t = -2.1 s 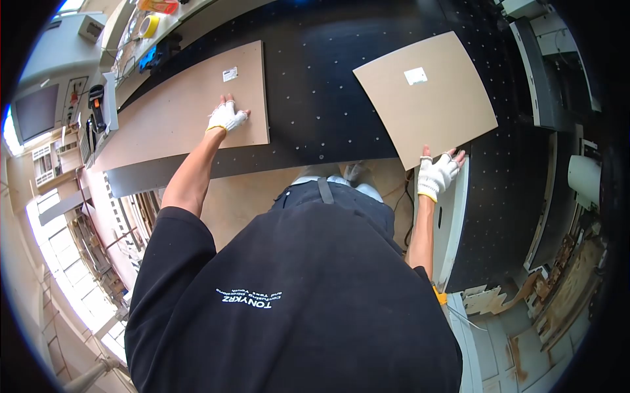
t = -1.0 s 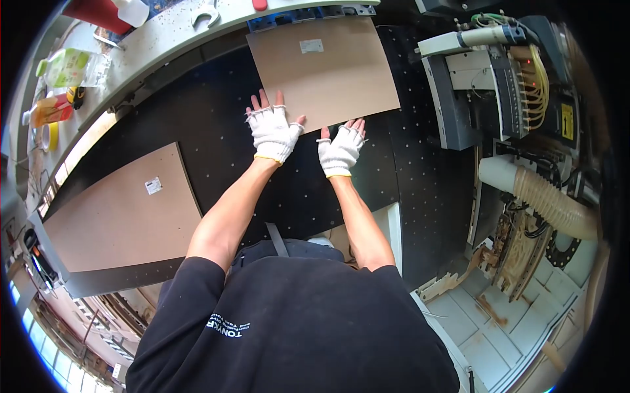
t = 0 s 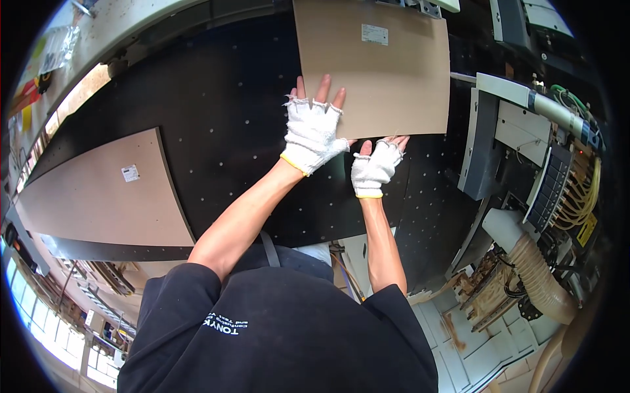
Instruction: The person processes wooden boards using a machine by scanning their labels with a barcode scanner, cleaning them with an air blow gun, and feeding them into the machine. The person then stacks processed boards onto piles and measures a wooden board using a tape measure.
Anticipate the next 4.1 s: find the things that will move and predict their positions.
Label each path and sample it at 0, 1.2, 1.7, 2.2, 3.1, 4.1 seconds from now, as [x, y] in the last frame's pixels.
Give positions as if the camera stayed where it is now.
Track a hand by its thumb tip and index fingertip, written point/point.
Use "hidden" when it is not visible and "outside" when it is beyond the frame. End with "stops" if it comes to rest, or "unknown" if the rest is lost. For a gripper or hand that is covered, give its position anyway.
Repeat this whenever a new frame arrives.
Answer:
small square wooden board: [374, 69] [357, 91] [357, 91] [357, 91] hidden hidden
long wooden board with drilled holes: [89, 196] [89, 196] [89, 196] [69, 208] [111, 234] [202, 320]
left hand: [352, 140]/[345, 89] [173, 286]/[175, 282] [135, 301]/[136, 297] [80, 270]/[82, 265] [66, 245]/[60, 236] [148, 318]/[145, 307]
right hand: [365, 139]/[399, 128] [306, 187]/[335, 183] [86, 234]/[79, 222] [71, 233]/[61, 221] [110, 279]/[111, 270] [181, 343]/[179, 336]

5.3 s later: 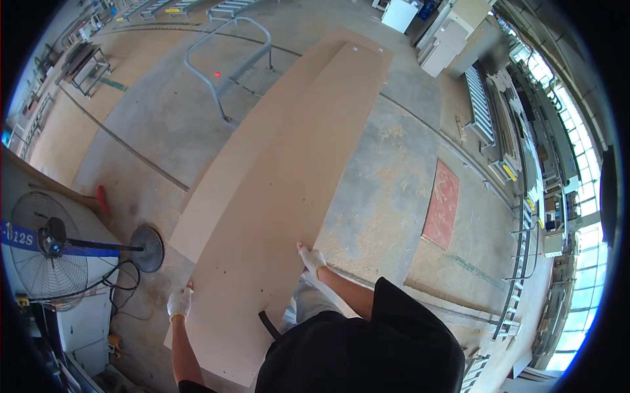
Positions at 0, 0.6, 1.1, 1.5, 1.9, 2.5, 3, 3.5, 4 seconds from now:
long wooden board with drilled holes: [281, 187] [286, 162] [273, 187] stops
left hand: [188, 284]/[186, 294] [207, 245]/[203, 246] [259, 356]/[268, 359] [246, 351]/[252, 349] [276, 358]/[284, 358] [255, 364]/[260, 361] outside outside outside
right hand: [297, 244]/[296, 252] [290, 221]/[298, 223] [280, 283]/[282, 280] [282, 256]/[285, 252] [290, 289]/[290, 285] [292, 268]/[293, 263] [268, 339]/[267, 332] outside/[218, 387] outside

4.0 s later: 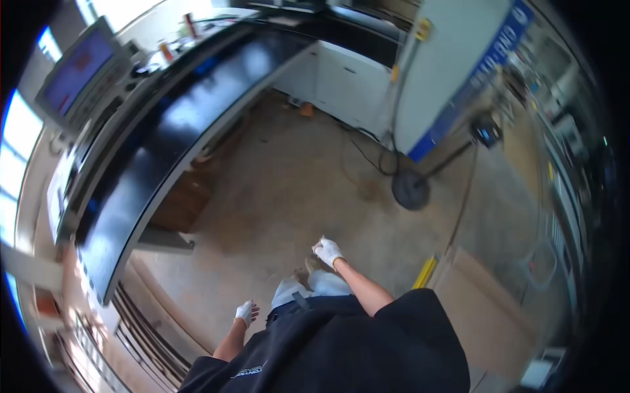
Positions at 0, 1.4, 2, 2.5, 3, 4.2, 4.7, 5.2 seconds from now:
long wooden board with drilled holes: [477, 329] [495, 321] [435, 327] [262, 331] [204, 325] [175, 168] [170, 165] [193, 151]
left hand: [252, 296]/[258, 301] [444, 306]/[435, 308] [289, 275]/[283, 278] [167, 321]/[172, 321] [169, 338]/[176, 331] [131, 249]/[141, 238] [134, 229]/[143, 234] [143, 209]/[154, 216]
right hand: [320, 250]/[322, 251] [383, 389]/[378, 390] [446, 329]/[453, 330] [396, 304]/[399, 313] [263, 282]/[274, 292] [140, 147]/[152, 141] [170, 145]/[173, 128] [197, 121]/[207, 106]

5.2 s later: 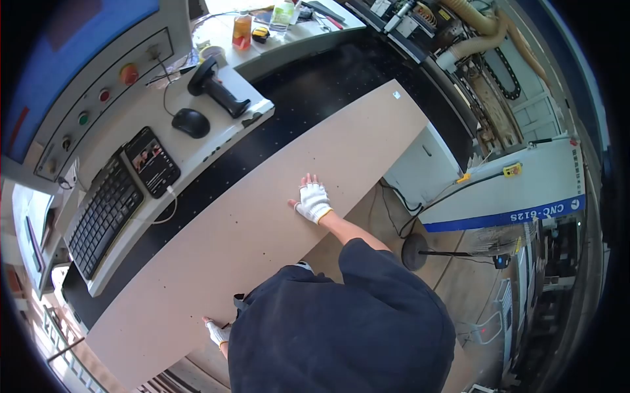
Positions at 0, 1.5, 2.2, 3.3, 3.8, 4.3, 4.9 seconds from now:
long wooden board with drilled holes: [261, 226] [154, 316] stops
yellow and black tape measure: [260, 34] [308, 103] [198, 354] [79, 308] stops
left hand: [201, 317]/[209, 315] [267, 276]/[267, 290] [201, 359]/[202, 353] [120, 355]/[124, 361] [135, 371]/[135, 375] stops
right hand: [291, 202]/[305, 177] [305, 91]/[298, 101] [201, 365]/[189, 356] [84, 300]/[82, 300] stops

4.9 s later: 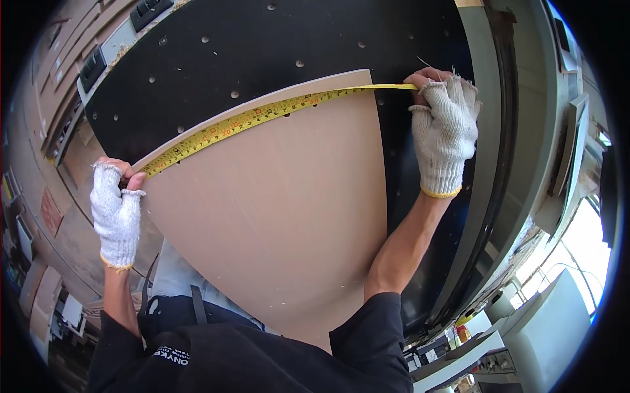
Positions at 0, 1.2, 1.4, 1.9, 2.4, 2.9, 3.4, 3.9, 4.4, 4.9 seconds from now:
yellow and black tape measure: [431, 90] [430, 91] [434, 92] [428, 90] [426, 91] [425, 87] [414, 303] [257, 382] [263, 371] [311, 370]
right hand: [421, 89]/[413, 77] [423, 90]/[416, 79] [422, 89]/[416, 78] [421, 88]/[414, 78] [422, 89]/[413, 78] [418, 84]/[417, 69] [398, 262]/[398, 253] [246, 369]/[245, 361] [266, 372]/[267, 356] [426, 381]/[430, 379]

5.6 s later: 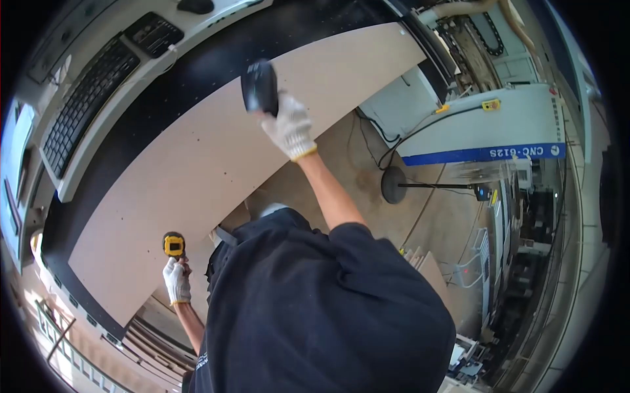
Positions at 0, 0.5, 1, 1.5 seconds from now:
yellow and black tape measure: [174, 245] [213, 139] [324, 80] [314, 87]
black handheld barcode scanner: [261, 90] [388, 86] [413, 37] [408, 30]
left hand: [181, 256]/[183, 258] [222, 150]/[222, 151] [332, 88]/[330, 87] [323, 94]/[319, 94]
right hand: [262, 109]/[275, 95] [388, 81]/[388, 84] [414, 33]/[414, 35] [409, 25]/[409, 27]

